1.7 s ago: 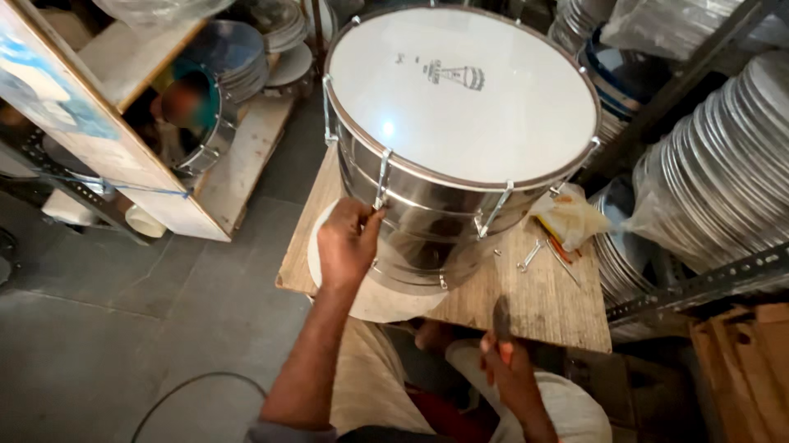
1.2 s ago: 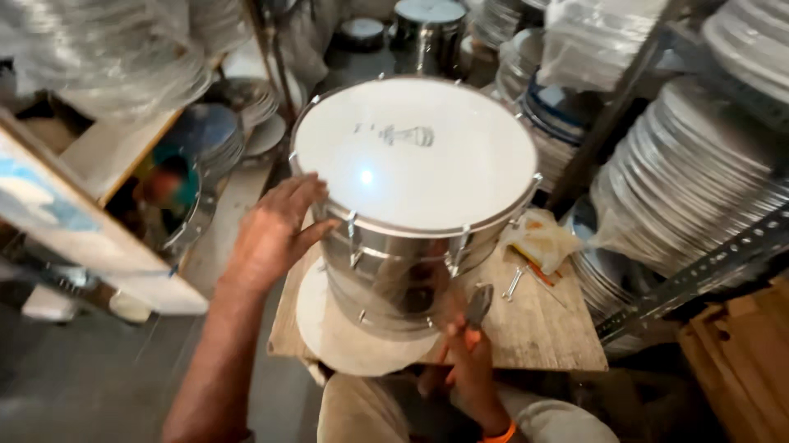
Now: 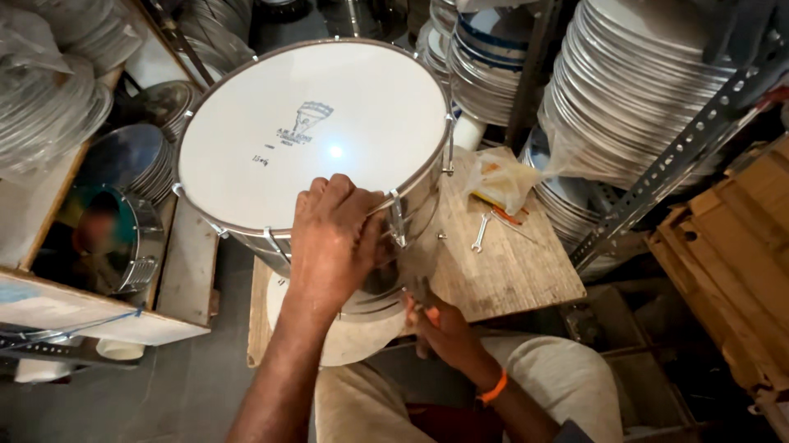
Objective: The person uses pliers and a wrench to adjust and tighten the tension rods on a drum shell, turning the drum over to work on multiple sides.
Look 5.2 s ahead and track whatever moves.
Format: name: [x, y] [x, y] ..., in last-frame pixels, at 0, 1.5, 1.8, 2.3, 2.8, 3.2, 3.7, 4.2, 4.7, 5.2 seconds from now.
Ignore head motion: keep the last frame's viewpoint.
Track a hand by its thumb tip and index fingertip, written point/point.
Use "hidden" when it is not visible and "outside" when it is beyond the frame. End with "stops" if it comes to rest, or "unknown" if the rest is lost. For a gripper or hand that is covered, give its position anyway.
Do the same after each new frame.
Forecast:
orange-handled pliers: [424, 308] [409, 279] [408, 279] [414, 307] [408, 292] [407, 285] [411, 306] [408, 282] [411, 304] [407, 286]
left hand: [376, 217]/[381, 197] [388, 207]/[361, 213] [386, 208]/[361, 213] [385, 211]/[358, 216] stops
right hand: [416, 314]/[410, 286] [401, 294]/[403, 287] [403, 293]/[399, 282] [411, 318]/[407, 338] [401, 302]/[394, 295] [400, 298]/[391, 285] [399, 314]/[404, 340] [400, 291]/[402, 295] [403, 315]/[407, 337] [399, 299]/[396, 296]

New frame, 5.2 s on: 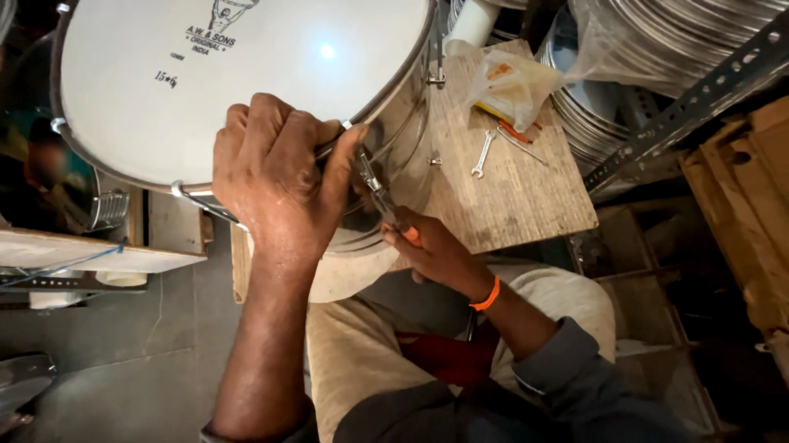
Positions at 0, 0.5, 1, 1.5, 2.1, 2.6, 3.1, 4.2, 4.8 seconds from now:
steel drum with white head: [253, 89] [251, 90] [246, 94] [244, 93] [246, 101] [245, 97] [246, 99] [242, 104] [236, 105]
orange-handled pliers: [397, 221] [400, 221] [405, 247] [406, 214] [402, 222] [403, 220] [401, 231] [402, 225] [403, 220]
right hand: [387, 237]/[385, 232] [388, 235]/[383, 235] [400, 268]/[400, 273] [390, 219]/[396, 213] [390, 236]/[388, 237] [388, 231]/[387, 228] [388, 245]/[379, 249] [388, 240]/[385, 233] [392, 234]/[388, 223]

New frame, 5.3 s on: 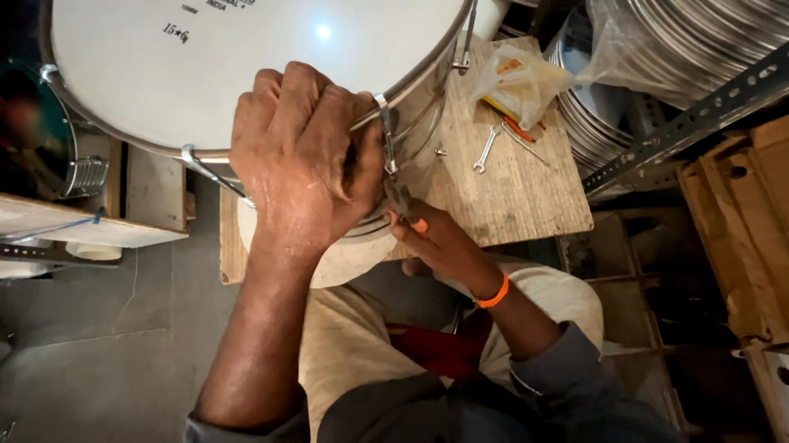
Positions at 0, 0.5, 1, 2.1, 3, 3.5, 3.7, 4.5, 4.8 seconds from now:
steel drum with white head: [263, 71] [263, 62] [253, 69] [142, 121] [142, 121] [326, 61] [293, 63] [364, 88] [290, 199]
orange-handled pliers: [407, 212] [401, 211] [405, 237] hidden [497, 209] [497, 209] [497, 209] [497, 209] hidden
left hand: [371, 129]/[359, 108] [373, 126]/[360, 107] [361, 123]/[353, 107] outside/[322, 440] [320, 288]/[332, 280] [287, 254]/[304, 239] [272, 238]/[302, 223] [51, 196]/[90, 158] [62, 206]/[71, 188]
right hand: [393, 228]/[390, 216] [385, 225]/[381, 222] [407, 245]/[389, 257] [405, 144]/[415, 65] [308, 120]/[264, 15] outside outside outside [633, 50]/[610, 27]

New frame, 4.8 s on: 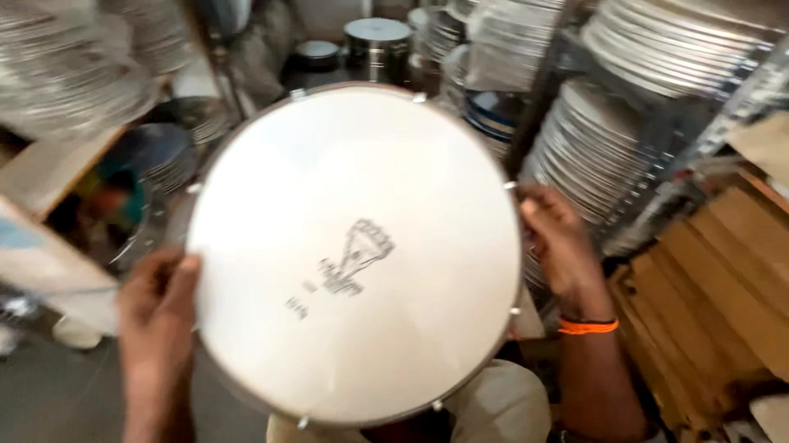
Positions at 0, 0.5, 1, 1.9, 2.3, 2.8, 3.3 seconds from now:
steel drum with white head: [355, 256] [373, 254] [357, 254] [354, 254] [414, 253] [474, 289] [376, 293]
left hand: [193, 258]/[193, 250] [210, 242]/[216, 236] [192, 250]/[199, 245] [244, 323]/[270, 318] [283, 331]/[299, 335] [309, 360]/[331, 346] [120, 294]/[165, 271]
right hand: [529, 203]/[519, 192] [607, 280]/[669, 254] [540, 260]/[526, 241] [473, 148]/[464, 130] [523, 151]/[526, 158] unknown

